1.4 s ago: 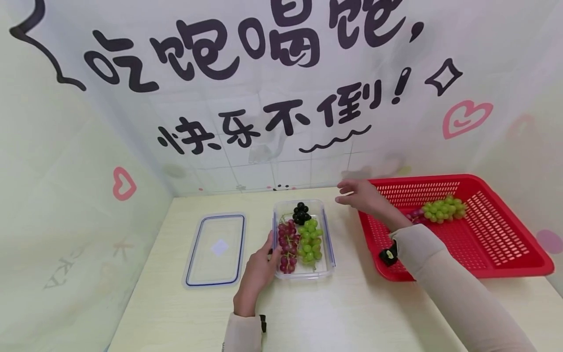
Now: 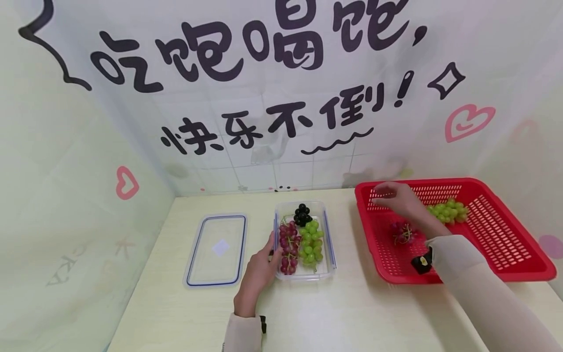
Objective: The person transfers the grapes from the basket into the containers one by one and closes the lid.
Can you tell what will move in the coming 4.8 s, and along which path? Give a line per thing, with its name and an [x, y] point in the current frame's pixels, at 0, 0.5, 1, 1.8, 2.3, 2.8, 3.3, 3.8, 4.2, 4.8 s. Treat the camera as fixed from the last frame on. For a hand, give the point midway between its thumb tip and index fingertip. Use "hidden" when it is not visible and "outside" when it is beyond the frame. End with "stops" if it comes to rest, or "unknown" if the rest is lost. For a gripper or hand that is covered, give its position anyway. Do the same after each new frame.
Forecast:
green grape bunch: [449, 211] [449, 211] [449, 211] [449, 211] [449, 211] [449, 211] [435, 212] stops
right hand: [365, 195] [379, 194] [402, 191] [429, 193] [442, 199] [442, 204] [440, 203] [436, 204] stops

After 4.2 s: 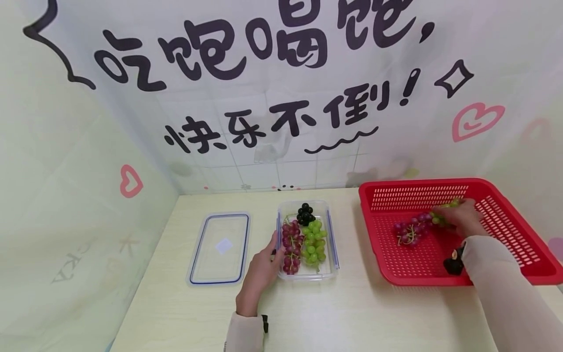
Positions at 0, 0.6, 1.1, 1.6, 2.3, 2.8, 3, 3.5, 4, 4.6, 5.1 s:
green grape bunch: [443, 215] [441, 215] [441, 215] [442, 211] [440, 209] [437, 207] [435, 205] [432, 201] [423, 196] [409, 190] [397, 189]
right hand: [438, 204] [439, 203] [435, 201] [438, 196] [433, 195] [434, 195] [435, 193] [433, 186] [423, 182] [409, 175] [399, 173]

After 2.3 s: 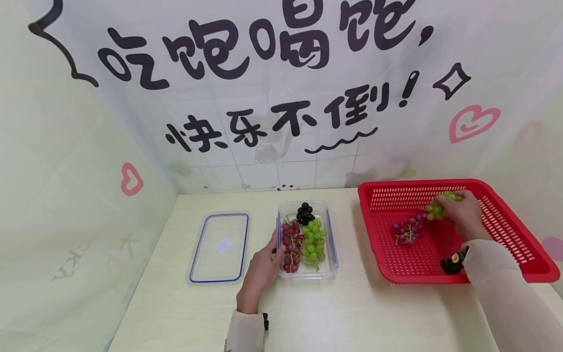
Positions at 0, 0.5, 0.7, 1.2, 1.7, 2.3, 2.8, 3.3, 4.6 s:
green grape bunch: [441, 205] [439, 203] [438, 201] [435, 196] [428, 192] [414, 185] [404, 184] [397, 181] [360, 188]
right hand: [430, 195] [432, 195] [432, 193] [431, 186] [421, 182] [408, 175] [398, 173] [390, 170] [352, 181]

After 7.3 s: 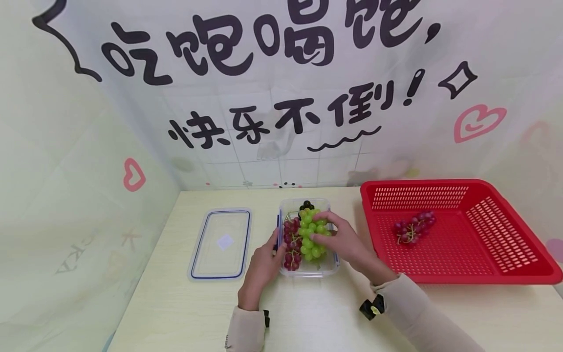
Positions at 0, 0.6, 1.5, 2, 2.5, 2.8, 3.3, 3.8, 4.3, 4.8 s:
green grape bunch: [311, 233] [305, 243] [303, 244] [301, 245] [301, 245] [301, 245] [305, 243] stops
right hand: [303, 227] [293, 238] [289, 236] [295, 237] [298, 235] [301, 231] [306, 224] [316, 212] [327, 202] [339, 194]

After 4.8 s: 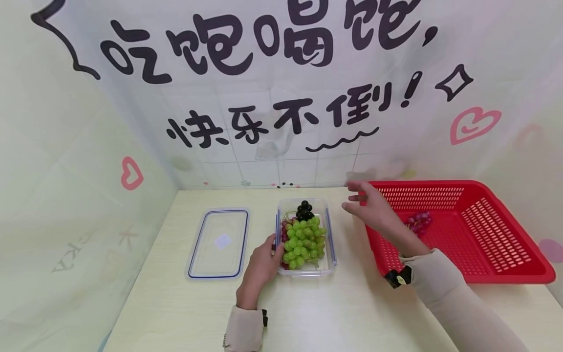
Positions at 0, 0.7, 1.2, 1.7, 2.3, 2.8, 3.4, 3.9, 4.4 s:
right hand: [336, 194] [355, 184] [366, 186] [376, 186] [387, 184] [396, 188] [407, 194] [412, 197] [408, 201]

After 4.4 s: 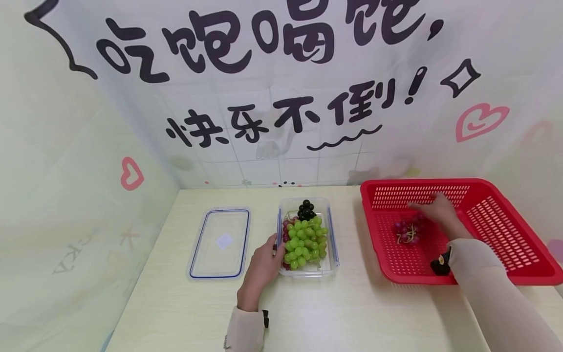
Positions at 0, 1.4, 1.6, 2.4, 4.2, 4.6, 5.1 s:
red grape bunch: [411, 229] [409, 229] [408, 228] [407, 225] [405, 211] [405, 206] [402, 200]
right hand: [412, 200] [401, 214] unknown

